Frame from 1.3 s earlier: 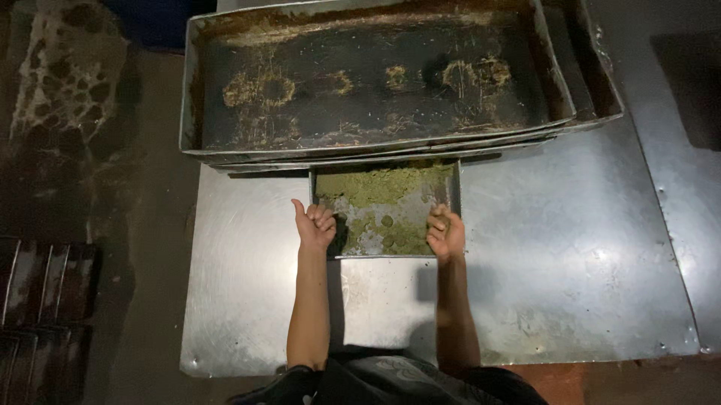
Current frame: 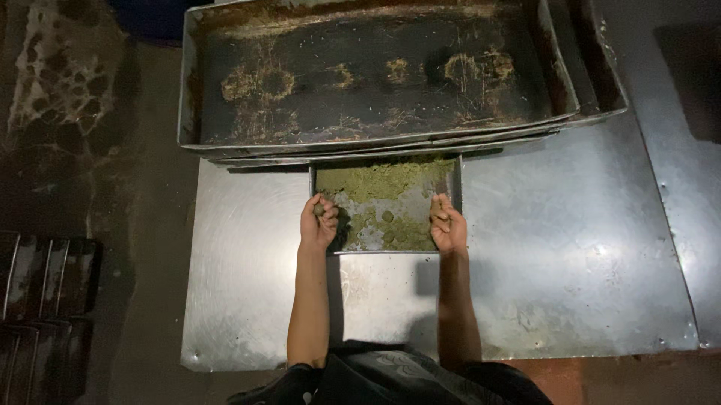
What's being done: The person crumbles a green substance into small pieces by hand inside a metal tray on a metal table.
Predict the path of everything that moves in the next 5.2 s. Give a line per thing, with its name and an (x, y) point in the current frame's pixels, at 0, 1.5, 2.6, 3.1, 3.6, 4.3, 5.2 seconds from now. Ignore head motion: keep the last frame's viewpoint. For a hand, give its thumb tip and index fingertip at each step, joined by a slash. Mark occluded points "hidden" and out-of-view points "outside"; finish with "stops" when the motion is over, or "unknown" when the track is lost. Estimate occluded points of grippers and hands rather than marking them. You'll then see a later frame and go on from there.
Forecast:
green paste ball: (440, 213) (446, 190) (440, 175) stops
left hand: (317, 194)/(322, 200) (355, 215)/(352, 214) (377, 222)/(379, 218) (378, 215)/(375, 205) stops
right hand: (448, 205)/(444, 199) (440, 198)/(441, 191) (411, 223)/(410, 220) (413, 225)/(413, 223) (432, 181)/(420, 187) (444, 170)/(436, 188) (455, 174)/(441, 195)

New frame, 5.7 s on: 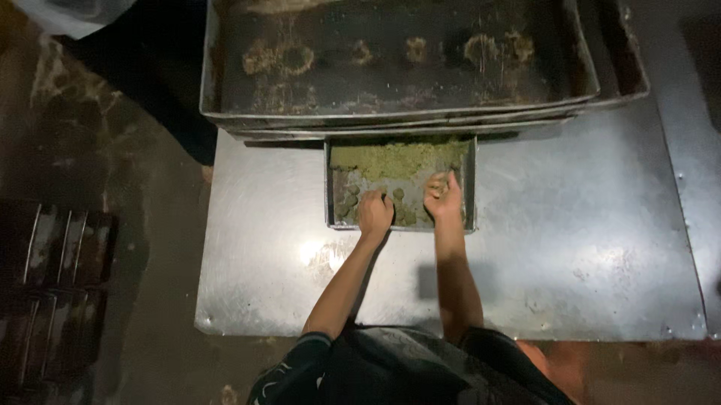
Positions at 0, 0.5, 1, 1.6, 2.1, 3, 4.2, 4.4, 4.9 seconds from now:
green paste ball: (440, 188) (442, 185) (451, 189) (461, 194) (456, 206) hidden (436, 211) (428, 199) (423, 199)
left hand: (386, 197)/(382, 192) (391, 193)/(385, 185) (390, 195)/(386, 190) (388, 199)/(384, 196) (356, 185)/(358, 175) (396, 168)/(395, 165) (365, 180)/(362, 198) (352, 177)/(356, 193) (355, 178)/(366, 176)
right hand: (455, 169)/(443, 174) (456, 160)/(442, 163) (472, 158)/(459, 184) (480, 165)/(470, 189) (474, 190)/(465, 197) (461, 205)/(458, 223) (442, 195)/(439, 206) (435, 192)/(428, 191) (435, 183)/(427, 199)

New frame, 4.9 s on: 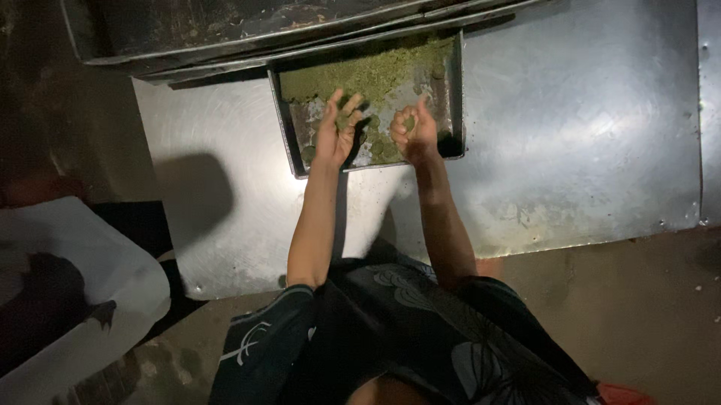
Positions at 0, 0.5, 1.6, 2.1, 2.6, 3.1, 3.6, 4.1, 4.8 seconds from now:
green paste ball: (409, 121) (408, 139) (405, 110) (413, 132) (414, 135) (411, 121) (401, 111) (406, 122) (404, 121)
green paste ball: (342, 117) (332, 136) (341, 112) (331, 136) (331, 138) (331, 120) (335, 116) (336, 127) (316, 124)
left hand: (325, 104)/(338, 99) (319, 111)/(324, 130) (322, 107)/(333, 118) (310, 113)/(328, 123) (318, 107)/(322, 130) (318, 102)/(328, 115) (314, 101)/(330, 111) (316, 103)/(324, 125) (303, 109)/(312, 120)
right hand: (422, 99)/(414, 120) (415, 106)/(416, 132) (416, 102)/(405, 102) (420, 99)/(411, 117) (431, 100)/(418, 125) (424, 105)/(414, 112) (411, 107)/(403, 107) (423, 103)/(406, 117) (419, 104)/(405, 111)

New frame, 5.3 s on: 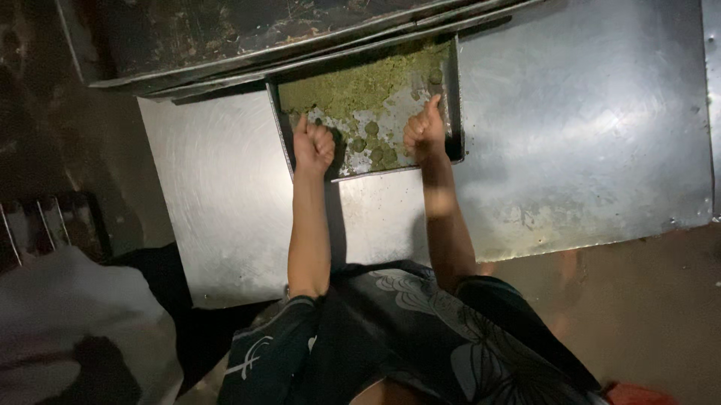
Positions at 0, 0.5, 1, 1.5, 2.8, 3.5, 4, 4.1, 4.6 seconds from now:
green paste ball: (317, 141) (306, 135) (291, 127) (296, 99) stops
green paste ball: hidden hidden hidden hidden (395, 99) hidden hidden hidden (449, 116)
left hand: (302, 111)/(313, 126) (290, 105)/(298, 130) (296, 119)/(298, 115) (305, 123)/(294, 111) (306, 137)/(308, 134) (387, 99)/(392, 77) (382, 96)/(384, 89) (379, 95)/(385, 86) (354, 67)/(357, 68)
right hand: (439, 95)/(427, 123) (445, 90)/(435, 116) (358, 115)/(366, 109) (341, 151)/(331, 140) (403, 76)/(390, 78) (465, 115)/(461, 142) (470, 113)/(458, 140) (471, 114)/(457, 141) (460, 101)/(446, 115)

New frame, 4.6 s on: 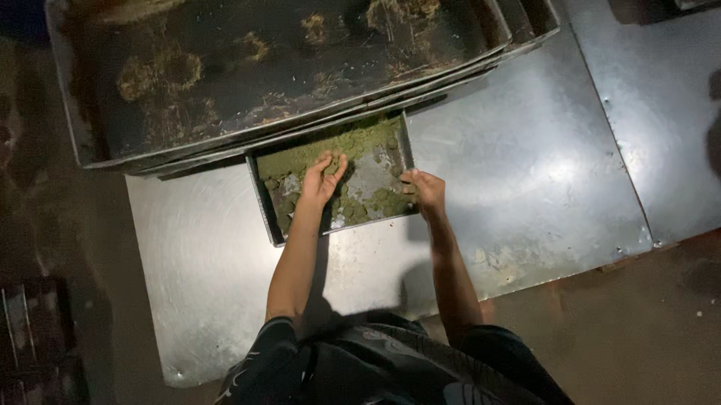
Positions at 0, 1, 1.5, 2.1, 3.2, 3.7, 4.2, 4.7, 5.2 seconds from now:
green paste ball: (410, 183) (382, 182) (382, 185) (381, 187) (385, 173) (367, 171) (382, 186) (380, 177) (381, 182)
green paste ball: (331, 165) (313, 192) (303, 195) (293, 200) (284, 199) (294, 180) (285, 202) (281, 193) (291, 204)
left hand: (324, 155)/(327, 155) (305, 166)/(307, 186) (284, 175)/(298, 185) (263, 181)/(281, 198) (254, 178)/(272, 185) (275, 176)/(284, 175) (261, 180)/(274, 194) (257, 181)/(275, 195) (264, 180)/(281, 189)
right hand: (416, 170)/(408, 183) (389, 152)/(382, 173) (388, 154)/(380, 177) (391, 162)/(381, 173) (391, 156)/(379, 161) (382, 158)/(369, 163) (399, 155)/(387, 177) (392, 164)/(384, 168) (378, 167)/(374, 169)

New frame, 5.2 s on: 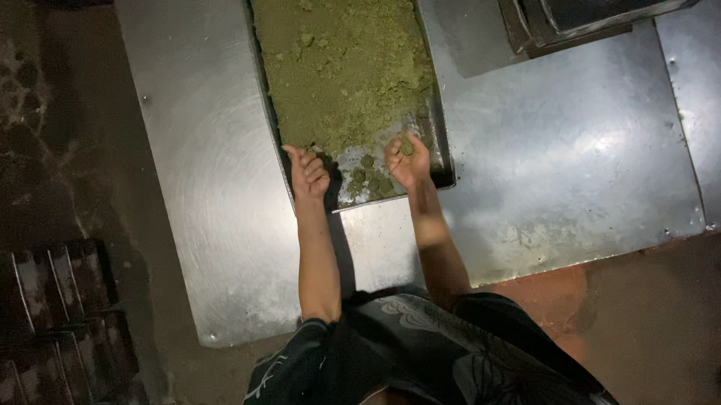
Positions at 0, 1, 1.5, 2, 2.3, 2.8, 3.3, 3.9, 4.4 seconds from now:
left hand: (282, 145)/(300, 154) (287, 148)/(298, 164) (324, 148)/(323, 164) (358, 164)/(349, 150) (379, 118)/(376, 88) (394, 90)/(403, 70) (392, 97)/(394, 85) (385, 111)/(384, 107) (382, 110)/(380, 98)
right hand: (404, 130)/(399, 132) (409, 132)/(400, 145) (392, 127)/(399, 149) (405, 108)/(406, 74) (404, 95)/(409, 75) (407, 96)/(409, 82) (403, 97)/(404, 88) (397, 117)/(396, 102) (401, 114)/(405, 103)

